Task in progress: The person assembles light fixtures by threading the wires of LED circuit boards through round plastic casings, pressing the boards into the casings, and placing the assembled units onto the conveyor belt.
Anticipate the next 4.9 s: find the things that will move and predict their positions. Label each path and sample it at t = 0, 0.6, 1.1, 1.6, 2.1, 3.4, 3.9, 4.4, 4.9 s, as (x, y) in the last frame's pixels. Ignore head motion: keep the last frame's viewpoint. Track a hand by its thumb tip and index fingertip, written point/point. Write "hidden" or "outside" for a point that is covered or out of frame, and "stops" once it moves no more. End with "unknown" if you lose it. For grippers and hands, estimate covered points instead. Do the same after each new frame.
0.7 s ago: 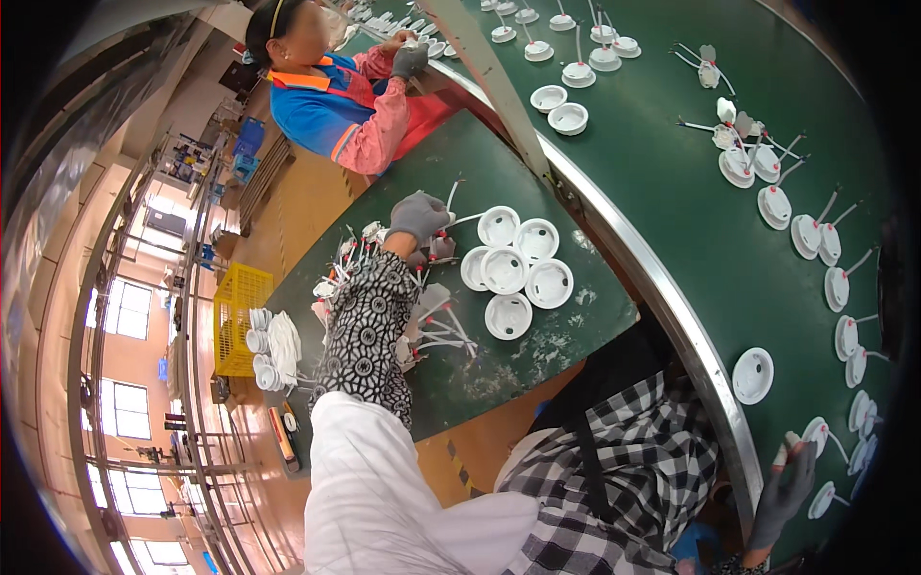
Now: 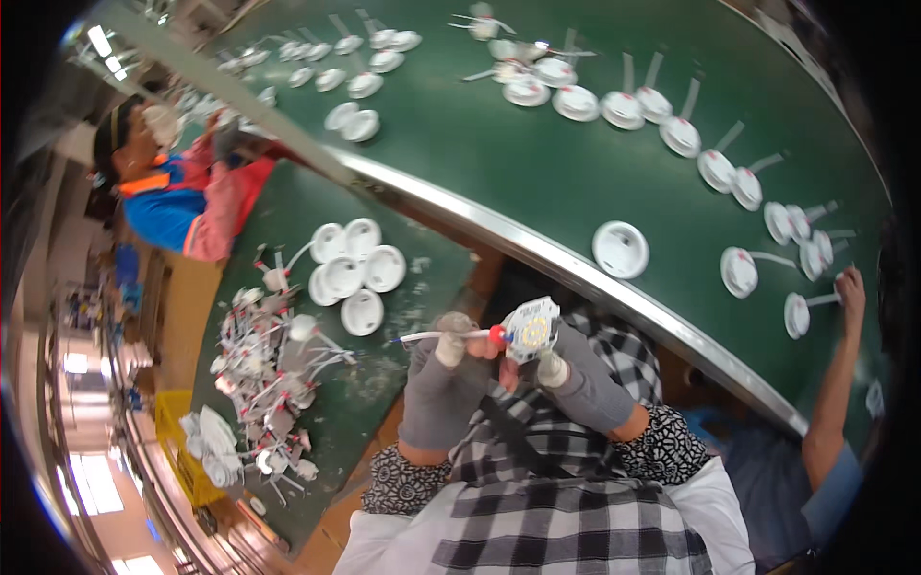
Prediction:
LED circuit board with white wire and red grommet: (531, 329) (710, 341) (720, 357) (722, 308) (704, 286) (674, 323) (633, 316) (606, 327) (610, 337)
round white plastic casing: (620, 249) (620, 249) (620, 249) (641, 255) (658, 334) (592, 292) (606, 311) (598, 323) (601, 335)
left hand: (434, 339)/(458, 329) (564, 300)/(555, 267) (575, 356)/(590, 348) (630, 244)/(630, 234) (651, 370)/(658, 298) (592, 316)/(589, 256) (605, 340)/(610, 272) (602, 347)/(601, 284) (569, 340)/(580, 316)
right hand: (532, 361)/(507, 329) (713, 328)/(691, 340) (733, 341)/(716, 357) (711, 297)/(719, 295) (709, 283)/(697, 269) (671, 335)/(663, 325) (645, 327)/(634, 302) (624, 342)/(661, 281) (604, 358)/(648, 295)

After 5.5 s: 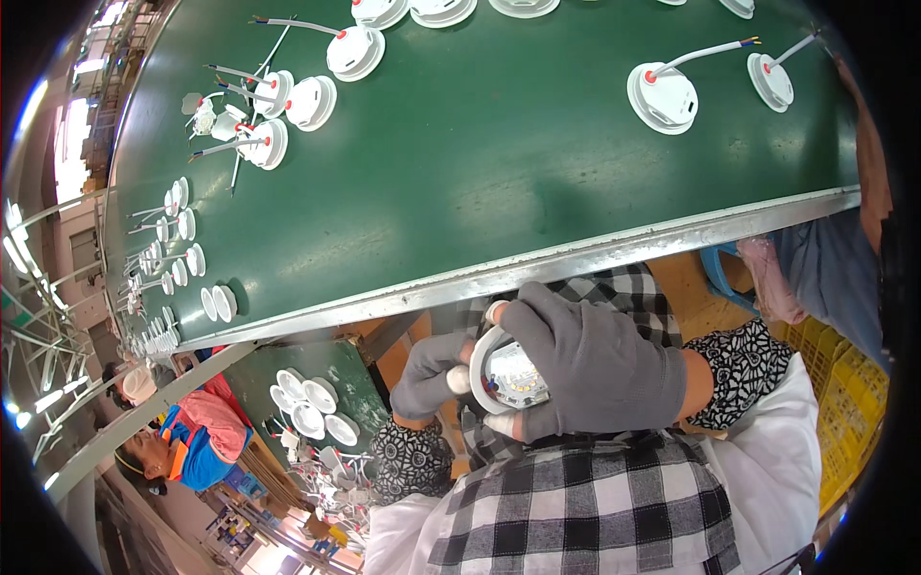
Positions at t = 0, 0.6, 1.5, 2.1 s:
LED circuit board with white wire and red grommet: (514, 374) hidden hidden (531, 406)
round white plastic casing: (508, 369) (570, 392) (550, 378) (530, 410)
left hand: (471, 382)/(487, 361) (543, 411)/(549, 411) (562, 427)/(534, 364) (536, 462)/(525, 363)
right hand: (509, 424)/(518, 325) (573, 429)/(543, 372) (536, 403)/(545, 338) (580, 421)/(550, 416)

